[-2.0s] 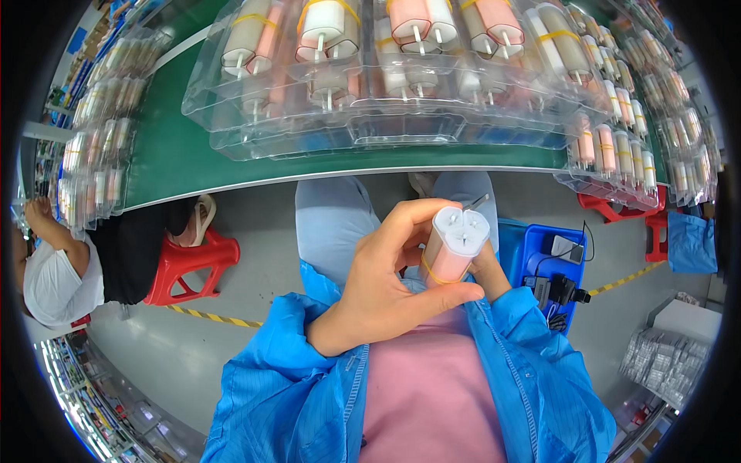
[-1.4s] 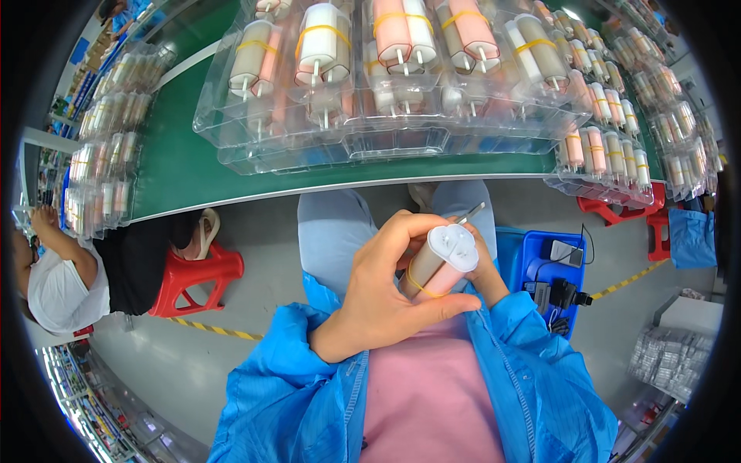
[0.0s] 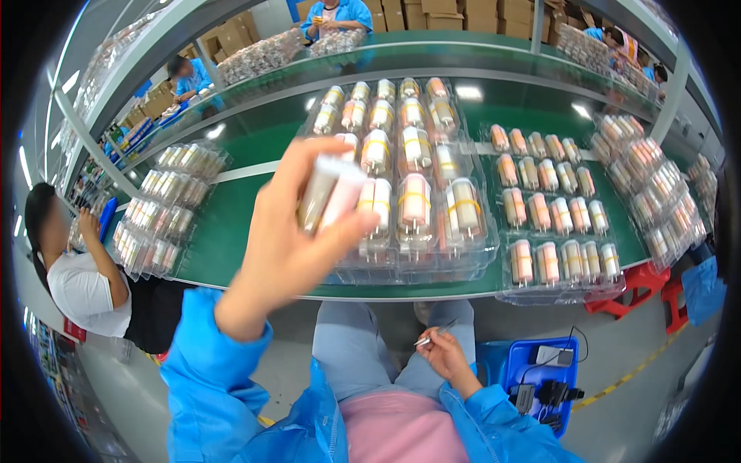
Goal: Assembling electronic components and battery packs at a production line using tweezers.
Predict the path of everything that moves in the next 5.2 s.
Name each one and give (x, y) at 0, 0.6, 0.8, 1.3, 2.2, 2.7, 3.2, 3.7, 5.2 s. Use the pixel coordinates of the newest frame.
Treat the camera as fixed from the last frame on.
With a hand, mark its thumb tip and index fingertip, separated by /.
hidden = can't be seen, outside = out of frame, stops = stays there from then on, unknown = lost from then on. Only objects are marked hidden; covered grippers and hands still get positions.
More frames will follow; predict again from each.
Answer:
rubber-banded bundle of pink, grey and white cylinders: (331, 197) (442, 136) (455, 150) (455, 150) (455, 150) (455, 150) (455, 150) hidden hidden
rubber-banded bundle of grey and white cylinders: (324, 118) (324, 118) (324, 118) (365, 116) (472, 121) (407, 184) (380, 350) (371, 379) (394, 361)
metal tweezers with white tips: (433, 336) (435, 337) (434, 338) (438, 337) (438, 334) (442, 337) (470, 336) (415, 359) (414, 358)
left hand: (375, 215)/(346, 150) (464, 172)/(433, 106) (472, 171)/(437, 123) (333, 123)/(320, 107) (480, 99)/(482, 101) (417, 165)/(427, 123) (397, 361)/(383, 340) (381, 355)/(370, 343) (402, 358)/(389, 341)
right hand: (434, 332)/(428, 334) (441, 331)/(434, 334) (440, 331)/(432, 333) (441, 333)/(435, 334) (440, 331)/(433, 333) (446, 332)/(439, 334) (459, 339)/(450, 333) (406, 387)/(402, 350) (381, 366)/(384, 353)

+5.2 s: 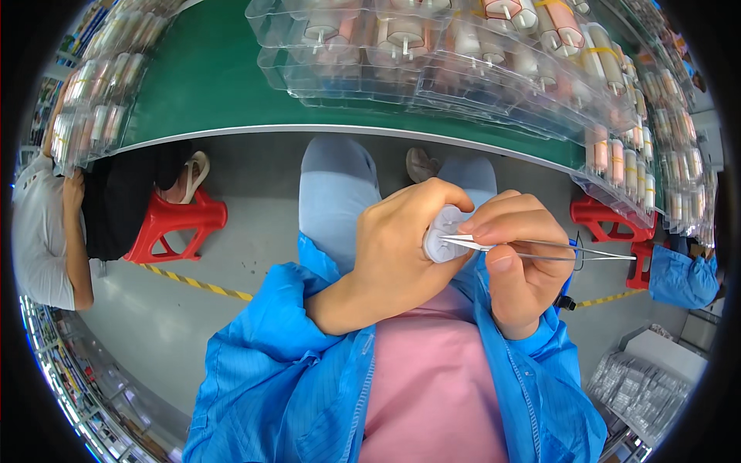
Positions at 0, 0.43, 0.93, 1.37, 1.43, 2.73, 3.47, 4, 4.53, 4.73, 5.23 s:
metal tweezers with white tips: (538, 249) (537, 246) (538, 243) (540, 242) (540, 242) (541, 254) (559, 245) (546, 249) (547, 247) stops
left hand: (474, 235)/(465, 208) (477, 241)/(466, 213) (478, 240)/(466, 215) (478, 240)/(467, 215) (478, 240)/(467, 215) (466, 238)/(463, 216) (472, 241)/(465, 222) (473, 241)/(466, 223) (482, 243)/(473, 224) stops
right hand: (477, 255)/(482, 232) (477, 252)/(481, 232) (484, 250)/(483, 233) (484, 251)/(483, 230) (484, 251)/(483, 229) (463, 257)/(475, 244) (507, 252)/(505, 229) (492, 253)/(496, 226) unknown

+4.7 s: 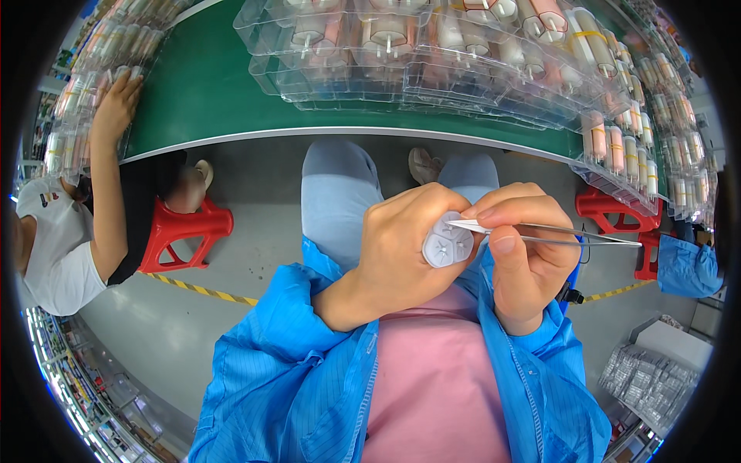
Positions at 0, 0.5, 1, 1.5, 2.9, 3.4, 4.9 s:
rubber-banded bundle of grey and white cylinders: (447, 240) (448, 238) (445, 227) (395, 203) (380, 208) (183, 208) hidden
metal tweezers with white tips: (544, 234) (547, 229) (521, 212) (466, 210) (442, 184) stops
left hand: (481, 236)/(471, 217) (480, 235)/(470, 216) (461, 226)/(449, 206) (418, 207)/(408, 202) (401, 213)/(397, 215) (226, 190)/(214, 187) unknown
right hand: (484, 236)/(487, 213) (485, 231)/(489, 213) (472, 210)/(473, 206) (433, 209)/(428, 202) (429, 192)/(431, 195) (427, 193)/(428, 196) (423, 195)/(425, 198)

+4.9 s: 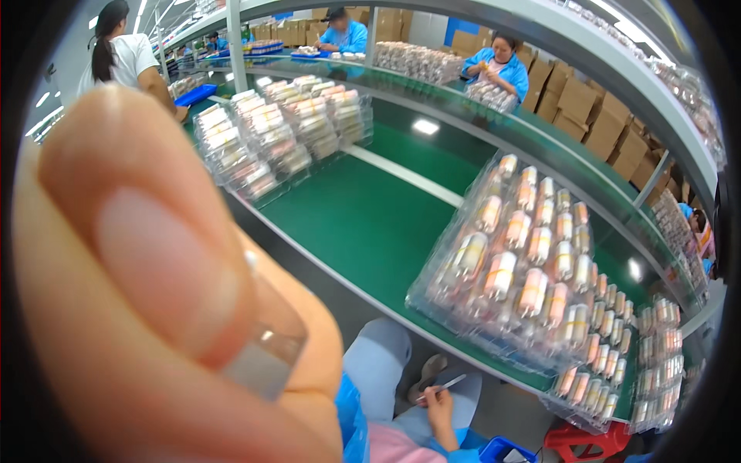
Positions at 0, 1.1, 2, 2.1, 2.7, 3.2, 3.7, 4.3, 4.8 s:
rubber-banded bundle of grey and white cylinders: (266, 341) hidden (228, 457) (204, 452) (289, 434) (334, 417) (427, 374) (435, 401) (434, 407)
metal tweezers with white tips: (443, 387) (443, 385) hidden hidden (445, 386) (446, 389) (480, 404) (496, 405) (490, 406)
right hand: (426, 389)/(426, 392) (427, 387)/(427, 388) (432, 390)/(432, 391) (433, 390)/(433, 392) (430, 389)/(430, 389) (432, 390)/(433, 391) (456, 399)/(457, 395) (464, 411)/(466, 394) (451, 413)/(456, 399)

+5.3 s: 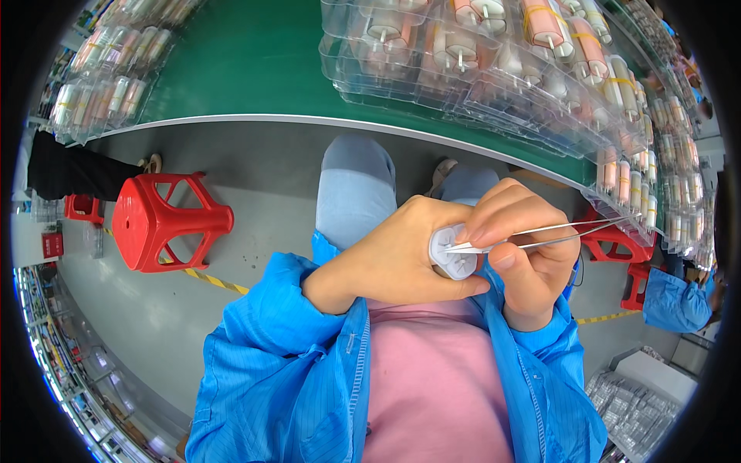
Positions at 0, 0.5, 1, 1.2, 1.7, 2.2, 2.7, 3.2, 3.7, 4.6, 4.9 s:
metal tweezers with white tips: (538, 237) (541, 232) (543, 234) (543, 235) (541, 232) (544, 238) (568, 238) (551, 245) stops
left hand: (480, 293)/(485, 252) (472, 295)/(485, 254) (475, 295)/(485, 254) (473, 293)/(485, 252) (479, 287)/(482, 251) (478, 275)/(481, 245) (475, 253)/(465, 233) (479, 247)/(468, 228) (476, 240)/(468, 224) (474, 240)/(466, 229) (475, 237)/(463, 228)
right hand: (479, 258)/(480, 235) (498, 245)/(487, 237) (500, 248)/(490, 237) (498, 250)/(489, 235) (488, 246)/(483, 237) (467, 258)/(476, 239) (520, 253)/(511, 230) (494, 252)/(496, 224) (488, 242)/(495, 221) (498, 242)/(500, 227) (499, 241)/(498, 227)

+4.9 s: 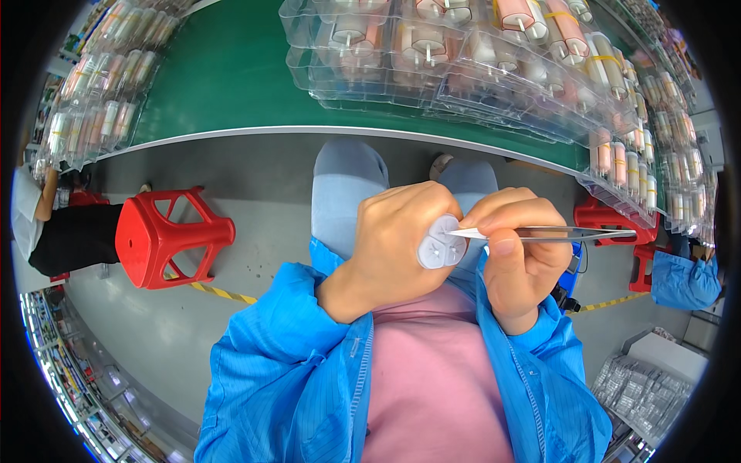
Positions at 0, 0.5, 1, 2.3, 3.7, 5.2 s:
rubber-banded bundle of grey and white cylinders: (441, 242) (442, 238) (443, 236) (441, 239) (442, 233) (441, 224)
metal tweezers with white tips: (542, 234) (540, 233) (543, 231) (540, 240) (558, 213) (533, 241)
left hand: (464, 234)/(450, 225) (461, 231)/(449, 220) (461, 227)/(449, 219) (459, 230)/(447, 222) (463, 215)/(443, 213) (462, 227)/(452, 208)
right hand: (485, 237)/(483, 223) (483, 236)/(484, 215) (484, 231)/(486, 216) (475, 239)/(482, 220) (526, 219)/(515, 199) (466, 241)/(474, 221)

